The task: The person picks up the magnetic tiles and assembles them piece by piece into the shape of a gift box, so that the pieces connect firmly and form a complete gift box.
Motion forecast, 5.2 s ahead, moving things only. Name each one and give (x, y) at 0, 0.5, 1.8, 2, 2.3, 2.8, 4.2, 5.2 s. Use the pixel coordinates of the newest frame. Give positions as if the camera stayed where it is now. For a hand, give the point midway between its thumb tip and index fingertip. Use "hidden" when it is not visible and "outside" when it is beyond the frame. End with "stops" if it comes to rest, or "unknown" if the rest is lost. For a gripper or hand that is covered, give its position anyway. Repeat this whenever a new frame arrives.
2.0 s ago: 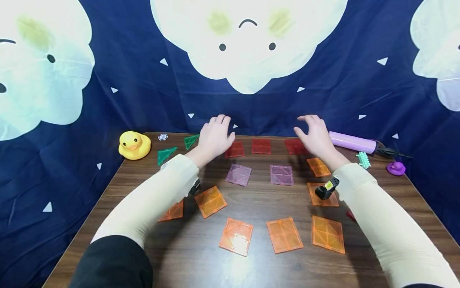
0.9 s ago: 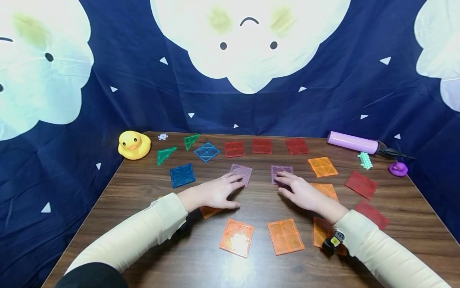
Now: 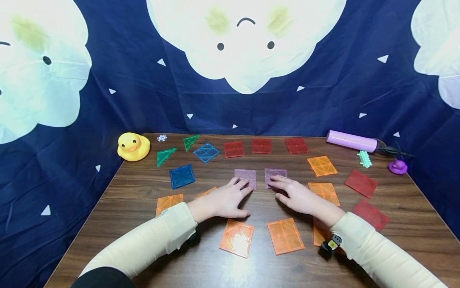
red square magnetic tile: (262, 146) (262, 146) (262, 146) (261, 145) (262, 146) (268, 156) (270, 163) (270, 163)
left hand: (246, 201) (250, 203) (254, 205) (254, 205) (254, 205) (253, 205) (239, 170) (231, 159)
right hand: (266, 189) (263, 191) (255, 152) (250, 154) (252, 158) (260, 169) (268, 179) (267, 179)

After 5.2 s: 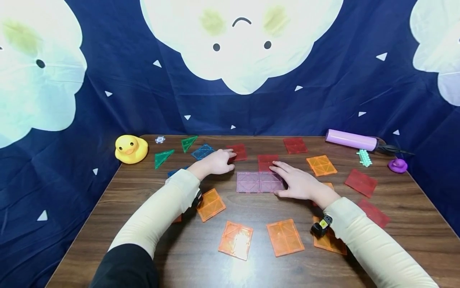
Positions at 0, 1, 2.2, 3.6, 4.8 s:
red square magnetic tile: (236, 153) (248, 163) stops
orange square magnetic tile: (322, 166) (322, 166) (319, 166) (289, 165) (290, 165)
left hand: (229, 160) (241, 175) (243, 182) stops
right hand: (266, 180) (266, 180) (312, 169) (281, 172) (307, 204)

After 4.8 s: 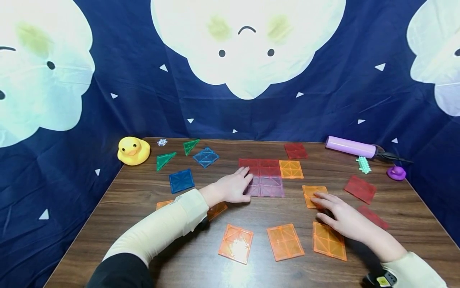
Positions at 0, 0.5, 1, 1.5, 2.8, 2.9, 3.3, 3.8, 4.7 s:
orange square magnetic tile: (316, 197) (299, 191) (294, 189) (294, 192) (288, 195) stops
orange square magnetic tile: (216, 210) (216, 210) (216, 210) (216, 210) (216, 210) (216, 210) (216, 210) (214, 199) (223, 170)
left hand: (245, 188) (245, 188) (244, 189) (243, 191) (206, 173) (194, 174) (196, 196) (213, 212) (222, 180)
right hand: (308, 208) (292, 201) (286, 199) (285, 202) (266, 191) stops

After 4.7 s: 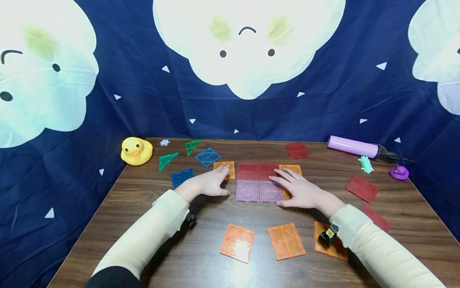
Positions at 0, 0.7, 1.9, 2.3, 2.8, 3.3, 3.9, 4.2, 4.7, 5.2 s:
orange square magnetic tile: (289, 194) (289, 194) (289, 194) (289, 194) (289, 194) (291, 197) (294, 200) stops
orange square magnetic tile: (166, 208) (166, 208) (218, 199) (228, 194) (228, 191) hidden hidden hidden hidden hidden
red square magnetic tile: (298, 150) (298, 150) (298, 150) (298, 150) (298, 150) (298, 150) (298, 150) (298, 150) (295, 151) (276, 156)
left hand: (224, 180) (207, 188) (218, 213) (225, 208) (229, 202) (244, 193) unknown

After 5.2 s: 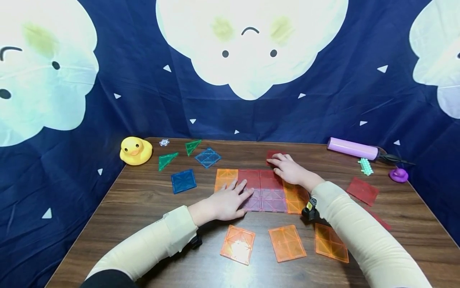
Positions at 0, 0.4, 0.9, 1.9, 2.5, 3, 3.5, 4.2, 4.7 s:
red square magnetic tile: (277, 158) (263, 159) (253, 160) (249, 161) stops
red square magnetic tile: (363, 191) (363, 191) (363, 191) (363, 191) (363, 190) (340, 180) (305, 161) (273, 161) (269, 161)
right hand: (265, 164) (253, 166) (243, 168) (264, 176) (338, 191) (325, 188) (296, 169) (266, 170) (263, 172)

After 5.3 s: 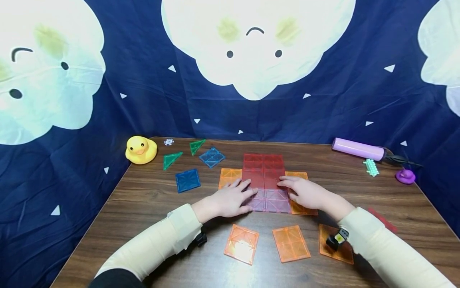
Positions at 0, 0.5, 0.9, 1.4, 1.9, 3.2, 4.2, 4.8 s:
orange square magnetic tile: (242, 244) (242, 244) (242, 244) (246, 234) (251, 225) (249, 220) stops
orange square magnetic tile: (291, 243) (291, 243) (291, 243) (291, 243) (291, 243) (283, 229) (281, 226) (280, 226)
left hand: (250, 200) (248, 201) (242, 246) (244, 255) (249, 242) (272, 254) (270, 231) (270, 229)
right hand: (277, 190) (281, 199) (281, 200) (281, 199) (281, 199) (281, 199) (300, 184) (309, 178)

